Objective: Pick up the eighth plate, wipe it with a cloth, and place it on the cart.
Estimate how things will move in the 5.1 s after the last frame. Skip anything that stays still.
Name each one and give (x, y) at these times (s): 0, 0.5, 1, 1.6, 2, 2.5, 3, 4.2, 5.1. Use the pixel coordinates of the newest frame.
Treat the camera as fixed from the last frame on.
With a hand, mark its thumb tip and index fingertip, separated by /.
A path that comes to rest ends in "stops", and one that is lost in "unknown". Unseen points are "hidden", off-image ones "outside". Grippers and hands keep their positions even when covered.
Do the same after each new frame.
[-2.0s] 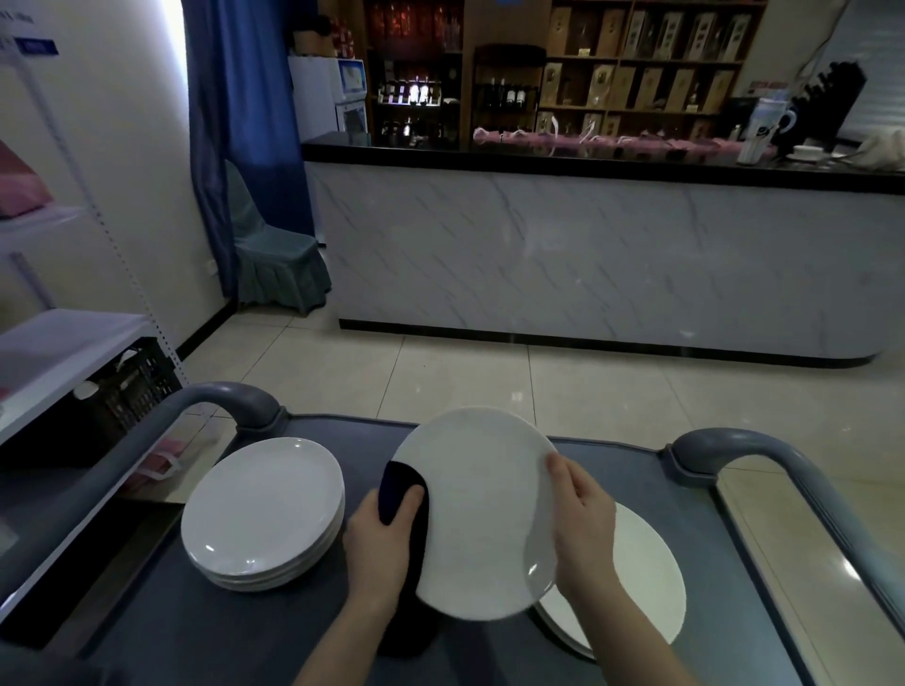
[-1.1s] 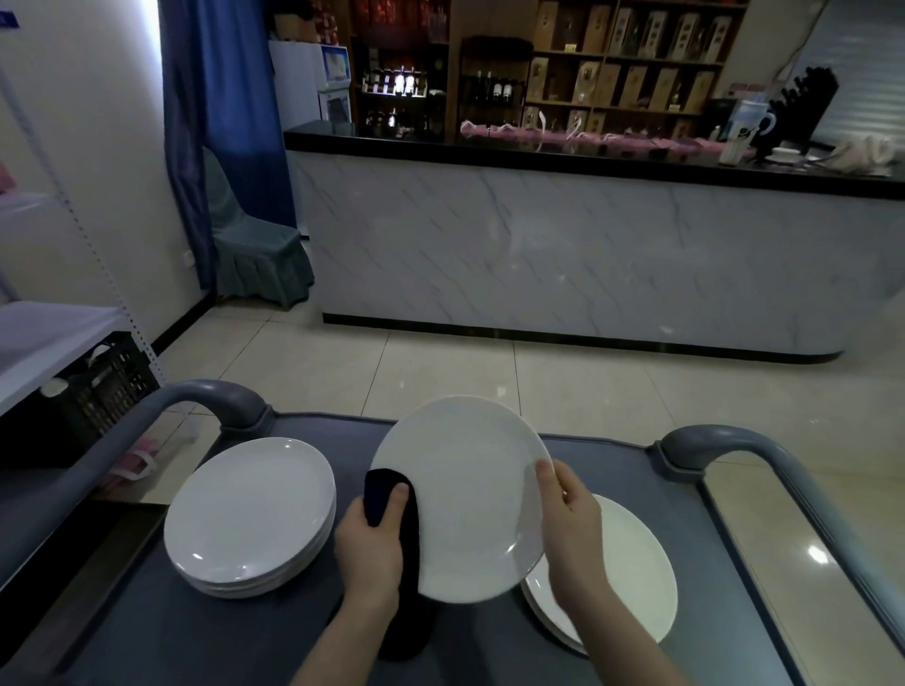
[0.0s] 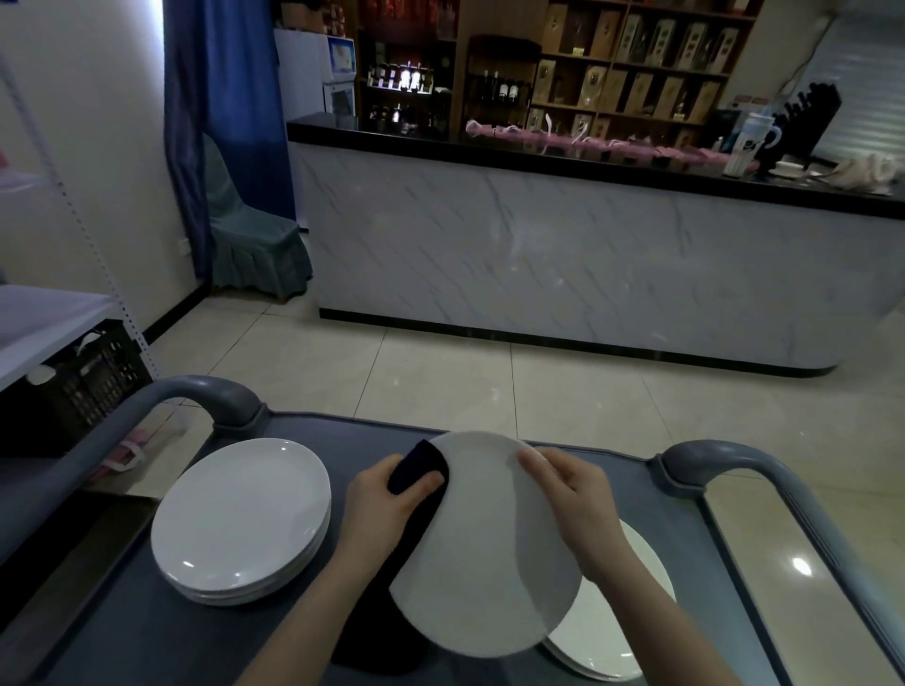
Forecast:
white round plate: (484, 543) (476, 513) (474, 491) (486, 530) (463, 480) (470, 489) (496, 507) (506, 511) (518, 537)
dark blue cloth: (389, 569) (387, 563) (400, 567) (388, 566) (397, 574) (391, 573) (386, 558) (423, 515) (428, 524)
left hand: (435, 475)/(420, 487) (421, 472)/(413, 474) (418, 488)/(410, 505) (425, 480)/(420, 494) (395, 493)/(404, 511) (388, 475)/(403, 501) (440, 450)/(449, 447) (512, 491)/(507, 436) (510, 492)/(511, 436)
right hand: (523, 448)/(515, 472) (528, 446)/(522, 450) (549, 450)/(532, 472) (534, 448)/(525, 467) (535, 473)/(528, 466) (492, 553)/(452, 534) (512, 498)/(496, 512) (546, 500)/(516, 487) (557, 523)/(530, 510)

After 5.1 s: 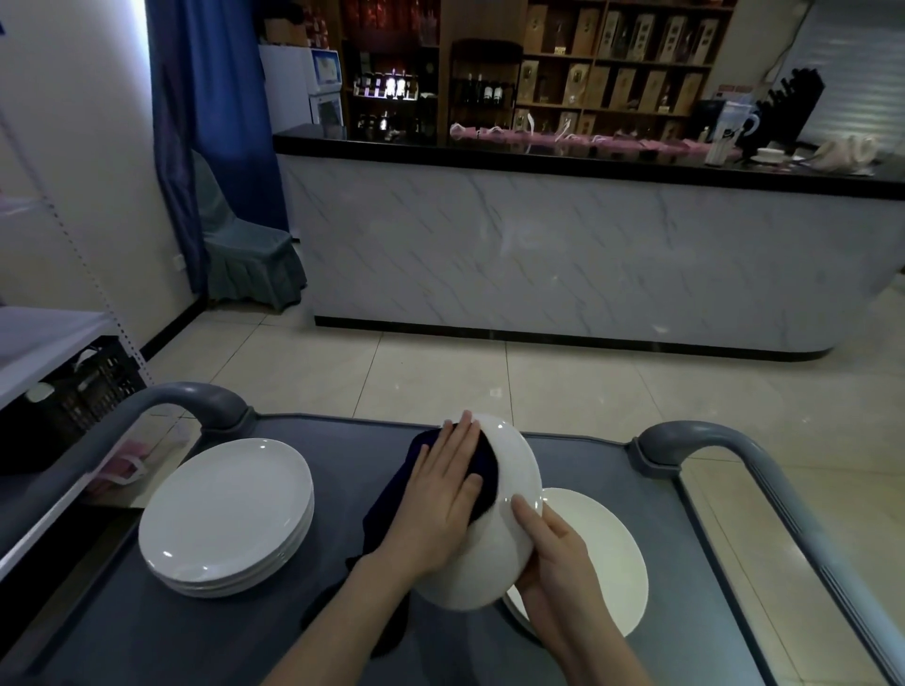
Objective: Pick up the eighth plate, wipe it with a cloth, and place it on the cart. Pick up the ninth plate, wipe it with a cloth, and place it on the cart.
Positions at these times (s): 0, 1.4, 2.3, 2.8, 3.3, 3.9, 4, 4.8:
white round plate: (475, 512) (331, 534) (221, 509) stops
dark blue cloth: (406, 512) (412, 591) stops
left hand: (473, 473)/(473, 420) (267, 557)/(254, 516) (150, 527)/(147, 491) (156, 527)/(151, 495) (147, 521)/(142, 489) (453, 517)/(459, 503) (489, 532)/(493, 515) (507, 569)/(505, 529)
right hand: (511, 497)/(488, 487) (325, 623)/(303, 570) (295, 505)/(296, 487) (299, 496)/(306, 478) (303, 500)/(316, 482) (559, 537)/(552, 525) (589, 550)/(587, 535) (629, 593)/(631, 559)

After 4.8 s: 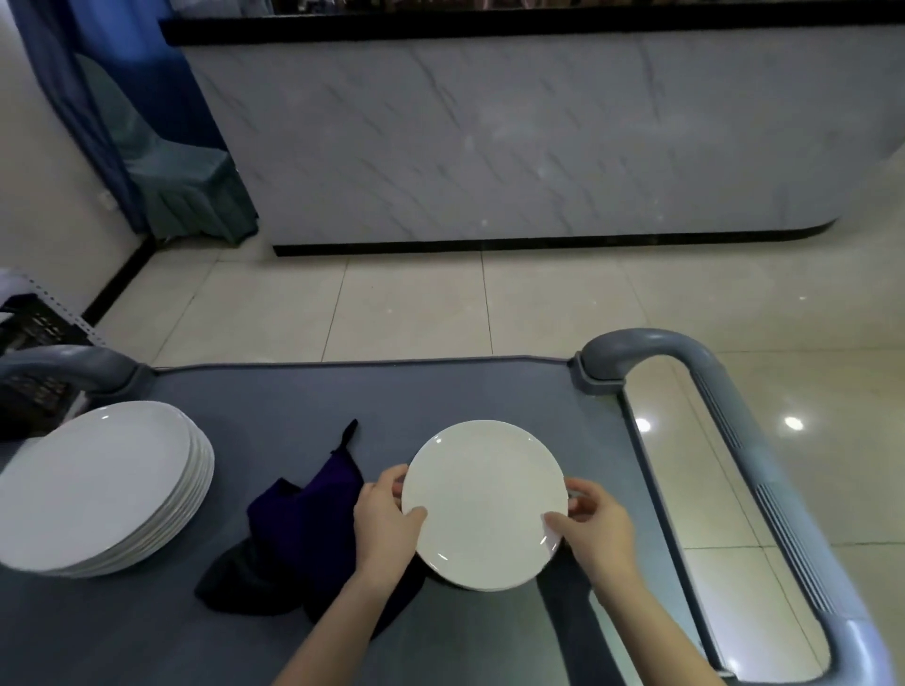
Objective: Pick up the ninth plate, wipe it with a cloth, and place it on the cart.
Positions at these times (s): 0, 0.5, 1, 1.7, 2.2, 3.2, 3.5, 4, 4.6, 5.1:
white round plate: (484, 502) (449, 475) (401, 496) (371, 491) (358, 471) (332, 474) (345, 448) (327, 471) (327, 459) (323, 496)
dark blue cloth: (311, 540) (311, 540) (311, 540) (225, 496) (228, 498) (269, 518) (262, 525) (265, 503) (263, 503) (251, 538)
left hand: (415, 513)/(415, 471) (373, 496)/(360, 468) (276, 515)/(273, 473) (227, 440)/(207, 439) (352, 509)/(346, 500) (326, 483)/(318, 413) (318, 525)/(332, 449) (329, 457)/(342, 390) (355, 480)/(373, 406) (272, 406)/(282, 374)
right hand: (550, 523)/(556, 488) (512, 460)/(508, 433) (463, 455)/(456, 439) (430, 445)/(417, 428) (416, 432)/(410, 413) (394, 431)/(385, 409) (416, 410)/(400, 403) (387, 424)/(376, 414) (386, 418)/(369, 406) (364, 440)/(346, 411)

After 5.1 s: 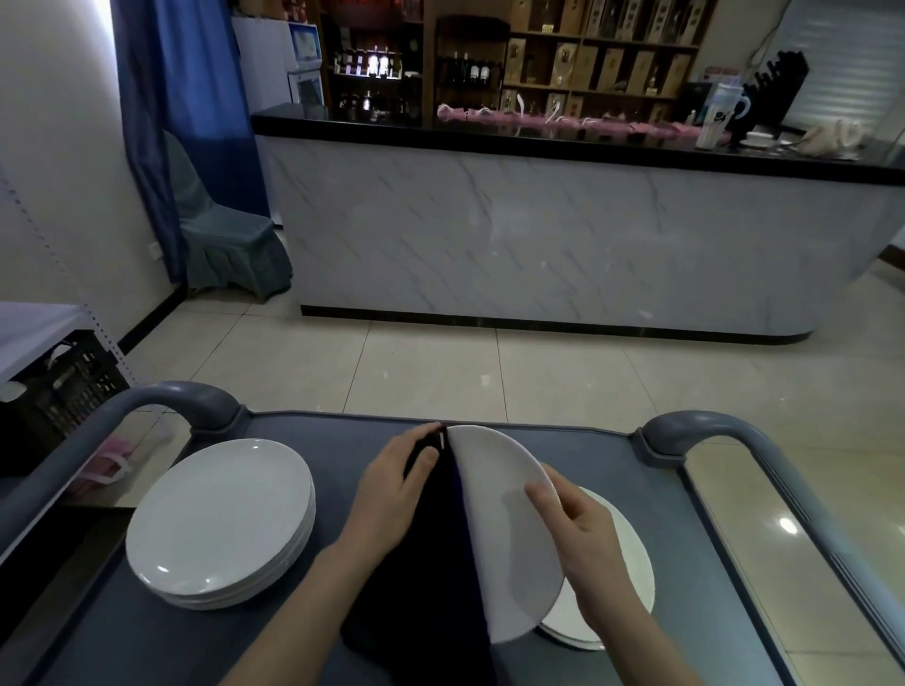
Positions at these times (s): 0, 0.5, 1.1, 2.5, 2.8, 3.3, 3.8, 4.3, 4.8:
white round plate: (481, 533) (491, 553) (487, 536) (482, 510) (492, 552) (477, 509) (485, 537) (491, 546) (468, 485)
dark blue cloth: (424, 566) (422, 572) (410, 561) (405, 565) (394, 567) (397, 563) (392, 568) (389, 571) (410, 569)
left hand: (434, 449)/(442, 422) (464, 471)/(459, 471) (431, 464)/(432, 465) (408, 454)/(418, 455) (449, 479)/(443, 481) (405, 459)/(410, 466) (427, 462)/(415, 483) (444, 472)/(424, 486) (399, 452)/(400, 477)
right hand: (531, 483)/(518, 457) (496, 467)/(484, 476) (505, 453)/(493, 457) (541, 448)/(531, 475) (502, 457)/(500, 478) (526, 453)/(516, 459) (509, 447)/(510, 478) (496, 453)/(497, 479) (537, 437)/(525, 476)

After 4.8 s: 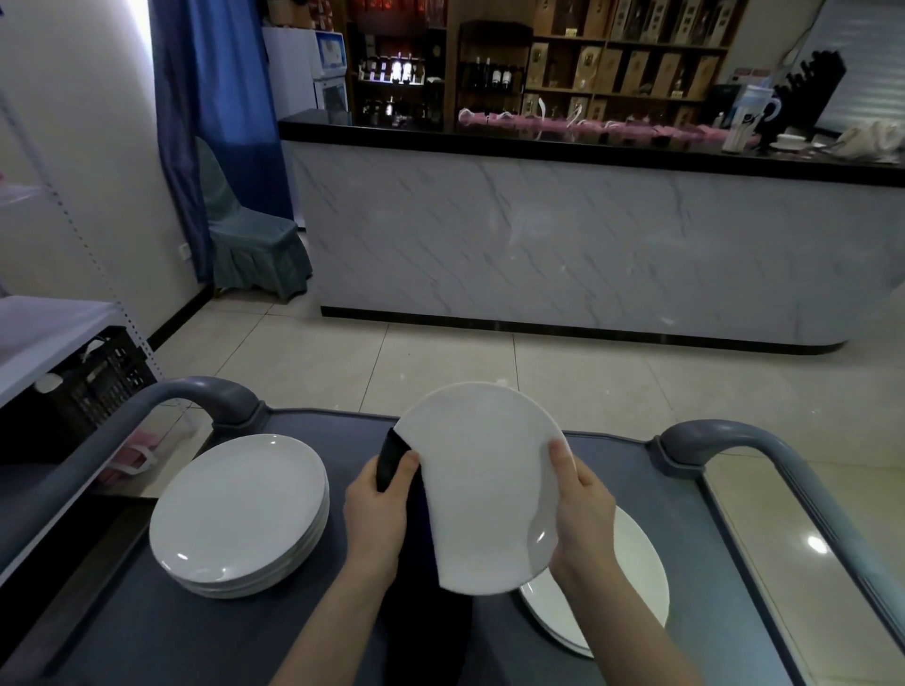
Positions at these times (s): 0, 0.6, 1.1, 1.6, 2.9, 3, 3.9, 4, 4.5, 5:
white round plate: (479, 487) (492, 564) (486, 505) (475, 490) (488, 532) (489, 541) (491, 525) (484, 495) (494, 527) (476, 471)
dark blue cloth: (420, 569) (392, 581) (404, 571) (402, 563) (385, 569) (383, 572) (389, 565) (402, 563) (389, 562) (417, 561)
left hand: (412, 451)/(412, 476) (456, 478)/(433, 493) (419, 461)/(422, 468) (404, 448)/(410, 456) (430, 458)/(434, 454) (439, 464)/(444, 463) (428, 455)/(430, 460) (417, 453)/(418, 451) (442, 461)/(439, 454) (411, 455)/(406, 455)
right hand: (550, 441)/(537, 480) (495, 464)/(489, 485) (543, 435)/(529, 457) (532, 415)/(522, 449) (499, 450)/(496, 465) (492, 457)/(490, 471) (502, 442)/(507, 463) (527, 429)/(520, 447) (510, 442)/(512, 465) (539, 435)/(522, 449)

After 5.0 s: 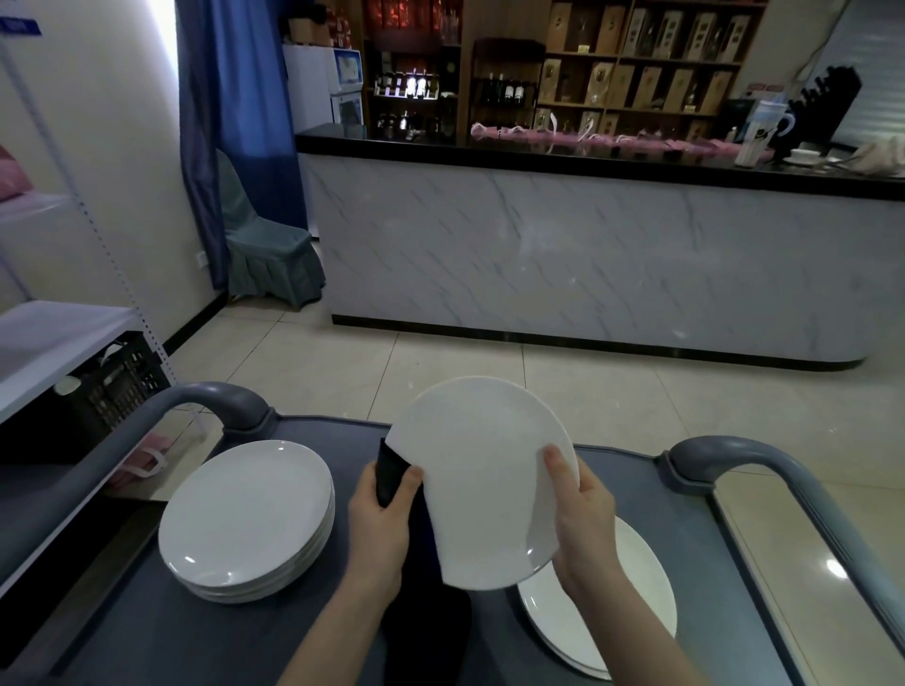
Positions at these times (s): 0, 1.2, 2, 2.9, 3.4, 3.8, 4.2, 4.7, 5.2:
white round plate: (481, 482) (498, 524) (492, 523) (484, 513) (451, 465) (448, 474) (463, 493) (488, 467) (518, 460)
dark blue cloth: (420, 571) (394, 569) (384, 571) (392, 567) (423, 580) (416, 580) (408, 556) (434, 509) (438, 520)
left hand: (416, 465)/(411, 465) (438, 456)/(442, 452) (433, 455)/(439, 442) (425, 457)/(422, 457) (385, 468)/(389, 466) (368, 458)/(385, 466) (364, 452)/(380, 453) (501, 511)/(515, 460) (480, 487)/(478, 438)
right hand: (544, 447)/(527, 460) (514, 445)/(520, 471) (513, 442)/(514, 464) (527, 452)/(526, 477) (514, 465)/(525, 431) (482, 543)/(439, 515) (478, 498)/(469, 498) (536, 463)/(511, 452) (564, 458)/(541, 445)

